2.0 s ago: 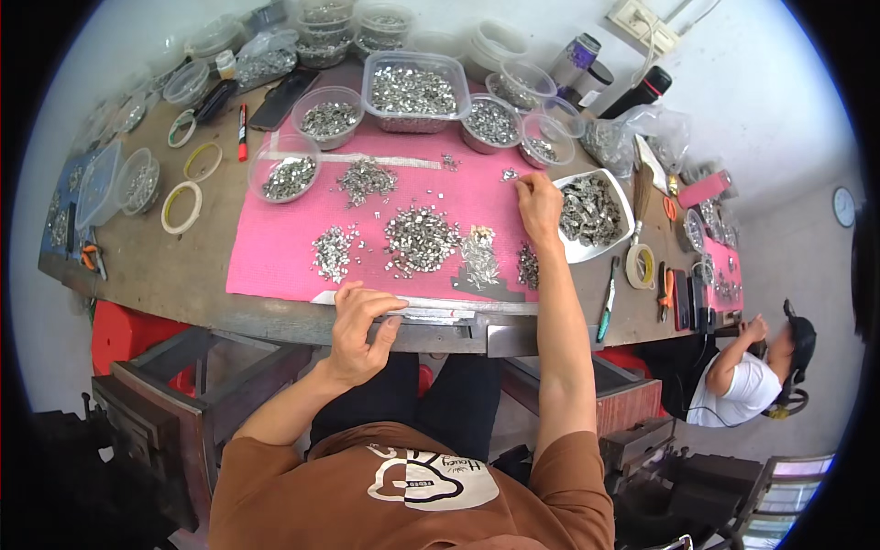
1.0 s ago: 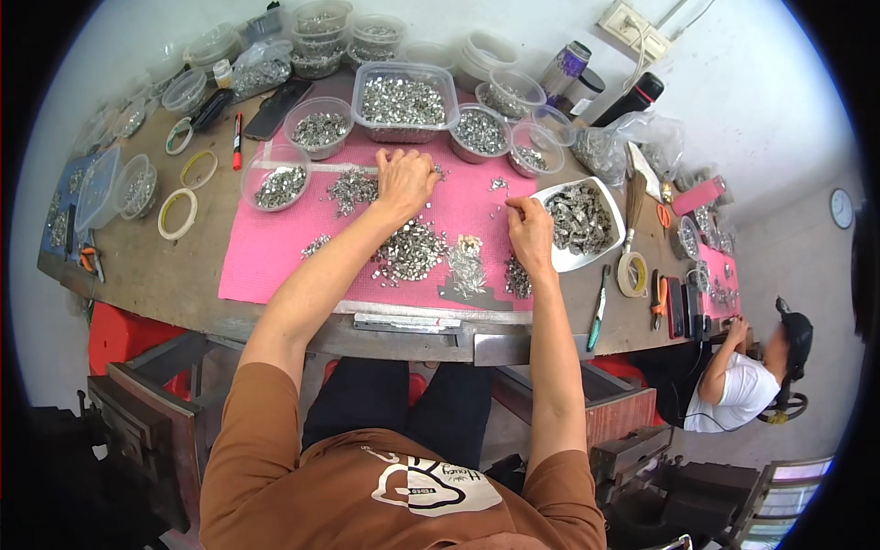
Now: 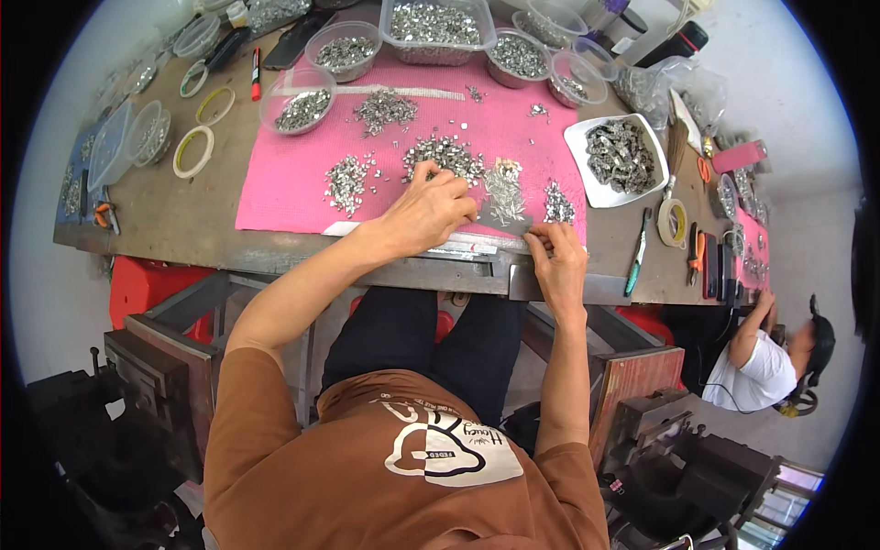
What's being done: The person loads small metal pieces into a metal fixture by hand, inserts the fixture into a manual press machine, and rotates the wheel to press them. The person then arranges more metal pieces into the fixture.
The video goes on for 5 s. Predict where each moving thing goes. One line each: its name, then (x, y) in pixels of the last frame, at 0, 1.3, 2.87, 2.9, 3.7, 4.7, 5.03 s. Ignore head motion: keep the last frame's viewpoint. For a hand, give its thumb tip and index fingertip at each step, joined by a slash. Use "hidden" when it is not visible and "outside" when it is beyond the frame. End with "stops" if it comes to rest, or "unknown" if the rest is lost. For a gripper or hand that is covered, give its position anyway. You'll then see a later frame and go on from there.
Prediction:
left hand: (463, 219)/(467, 215) (467, 248)/(468, 241) (451, 264)/(457, 247) (452, 265)/(458, 247) (406, 156)/(405, 149) (430, 258)/(428, 248) (427, 257)/(432, 234)
right hand: (528, 237)/(536, 234) (509, 247)/(506, 242) (492, 120)/(490, 114) (477, 122)/(475, 118) (429, 148)/(437, 142) (462, 217)/(465, 208) (453, 245)/(456, 240)

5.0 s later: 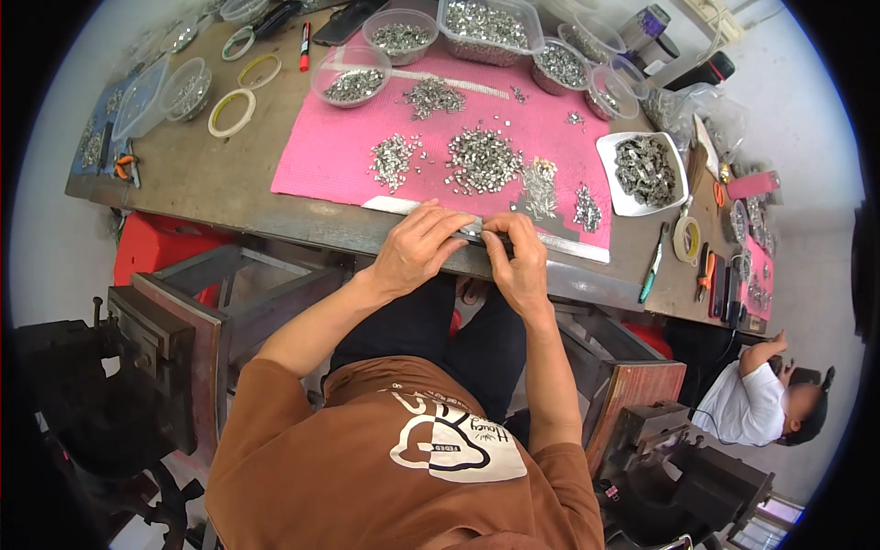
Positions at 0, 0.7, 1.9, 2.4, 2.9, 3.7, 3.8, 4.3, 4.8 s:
right hand: (487, 234)/(491, 229) (481, 236)/(484, 231) (524, 196)/(528, 192) (519, 241)/(524, 240) (515, 244)/(518, 241) (483, 181)/(484, 166) (457, 188)/(452, 169) (462, 151)/(459, 143) (443, 106)/(450, 100)

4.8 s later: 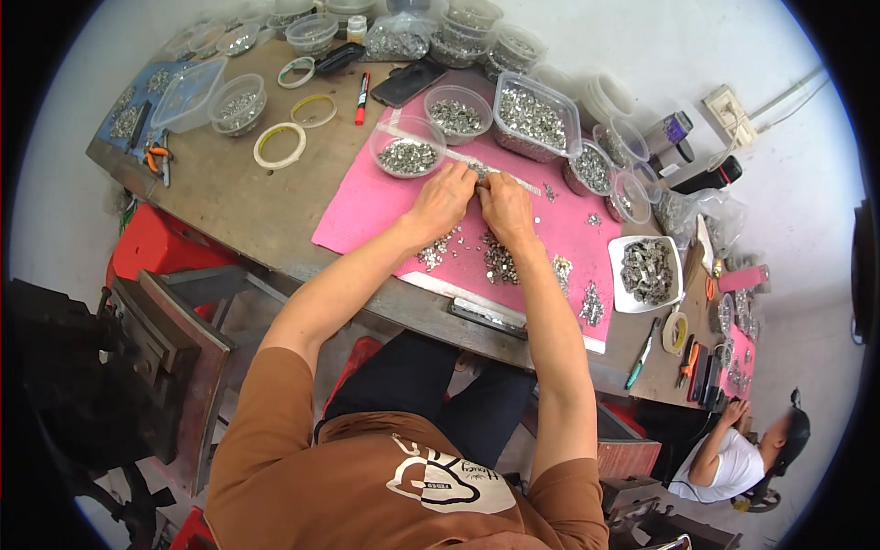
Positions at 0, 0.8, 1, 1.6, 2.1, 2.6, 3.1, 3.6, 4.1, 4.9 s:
left hand: (463, 191)/(469, 184) (484, 272)/(489, 266) (470, 269)/(473, 263) (460, 279)/(458, 274) (462, 279)/(462, 276) (497, 320)/(499, 315) (494, 323)/(500, 313) (467, 298)/(476, 289) (475, 274)/(473, 266) (467, 276)/(464, 271)
right hand: (479, 189)/(487, 184) (516, 295)/(522, 293) (523, 296)/(522, 289) (522, 298)/(526, 294) (525, 302)/(524, 295) (529, 304)/(534, 298) (523, 320)/(528, 317) (510, 321)/(516, 318) stops

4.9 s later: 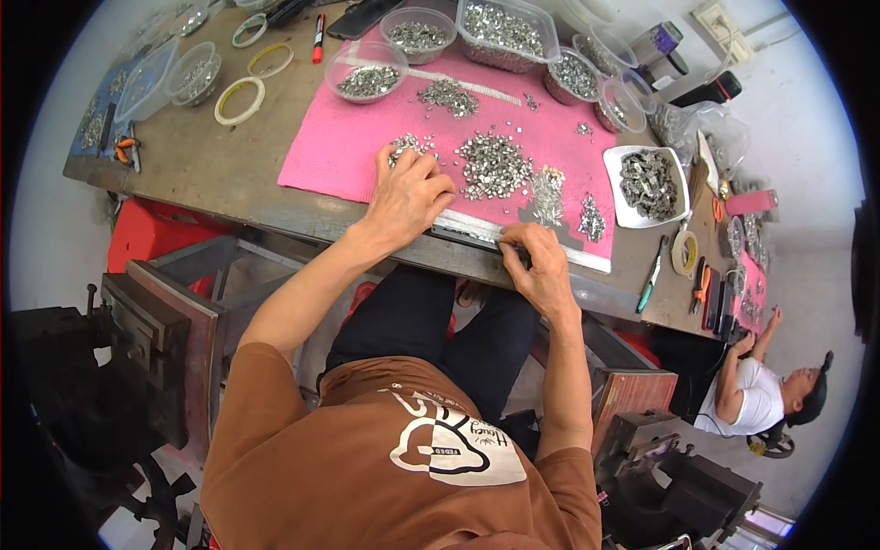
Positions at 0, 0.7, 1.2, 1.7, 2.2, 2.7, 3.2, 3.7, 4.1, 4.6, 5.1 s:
long metal fixture: (470, 238) (471, 237) (481, 243) (481, 243) (484, 242) (478, 238) (477, 238) (473, 238) (485, 243) (484, 240) (493, 238)
left hand: (449, 197)/(445, 192) (453, 201)/(447, 195) (454, 202)/(454, 195) (496, 244)/(496, 236) (494, 252)/(494, 242) (460, 194)/(460, 181) (442, 189)/(438, 187) (453, 195)/(452, 190) (495, 237)/(496, 230) (501, 246)/(503, 238) (477, 251)/(495, 218)
right hand: (504, 246)/(508, 239) (506, 247)/(502, 241) (509, 210)/(509, 204) (511, 215)/(512, 206) (510, 215)/(513, 209) (522, 232)/(526, 230) (510, 242)/(515, 242) (508, 246)/(510, 240) (539, 246)/(539, 241) (534, 244)/(535, 241) (514, 248)/(525, 230)

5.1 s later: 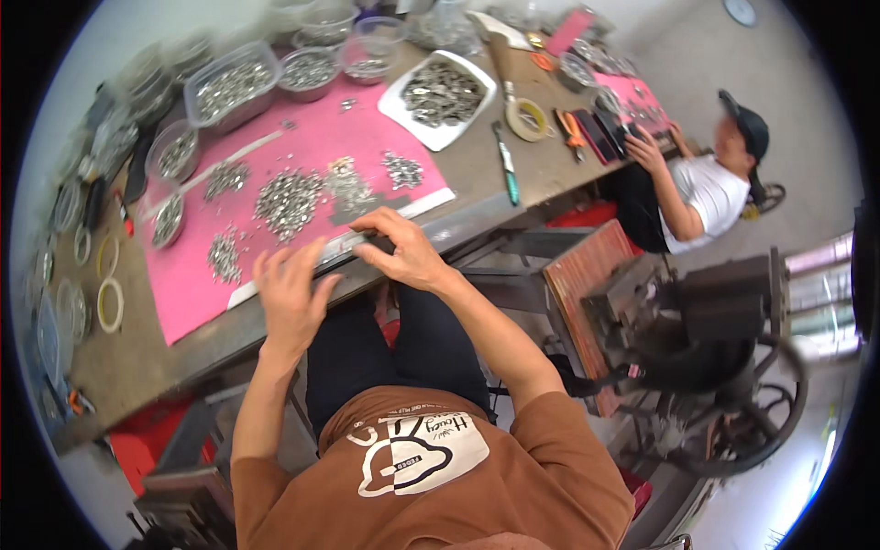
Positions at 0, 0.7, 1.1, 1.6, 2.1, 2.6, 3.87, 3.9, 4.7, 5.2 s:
long metal fixture: (334, 256) (393, 263) (617, 303) (626, 310) (634, 312) (642, 315) (639, 312) (639, 312) (645, 303) (550, 263)
left hand: (332, 276)/(318, 242) (345, 271)/(344, 248) (595, 275)/(607, 256) (634, 289)/(643, 280) (613, 345)/(633, 294) (619, 344)/(640, 300) (628, 315)/(638, 283) (632, 301)/(637, 275) (632, 314)/(639, 300) (530, 268)/(534, 248)
right hand: (358, 249)/(355, 227) (438, 298)/(445, 258) (608, 345)/(628, 338) (611, 335)/(629, 335) (689, 458)/(684, 463) (773, 441)/(767, 452) (741, 465)/(741, 472) (751, 463)/(752, 469) (799, 425)/(807, 421) (565, 286)/(587, 253)

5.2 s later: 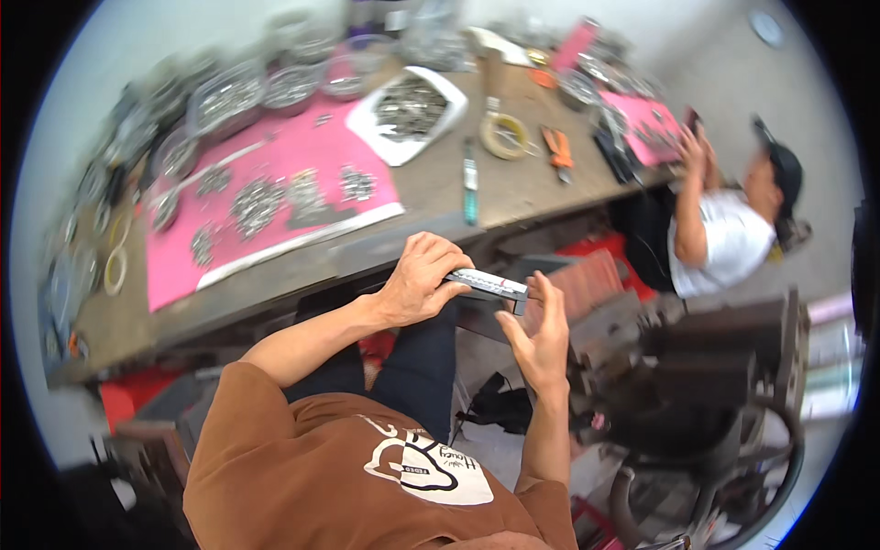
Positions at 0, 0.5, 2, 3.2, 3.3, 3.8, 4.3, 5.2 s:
long metal fixture: (480, 285) (303, 266) (286, 262) (285, 257) (285, 259) hidden hidden (277, 263)
left hand: (465, 290)/(468, 268) (296, 283)/(287, 264) (248, 296)/(253, 288) (287, 276)/(270, 252) (288, 277)/(270, 253) unknown
right hand: (503, 312)/(532, 277) (353, 263)/(336, 242) (332, 260)/(334, 231) (329, 253)/(320, 242) (331, 256)/(320, 243) (395, 135)/(396, 126) (357, 171)/(361, 169) (323, 263)/(312, 251)

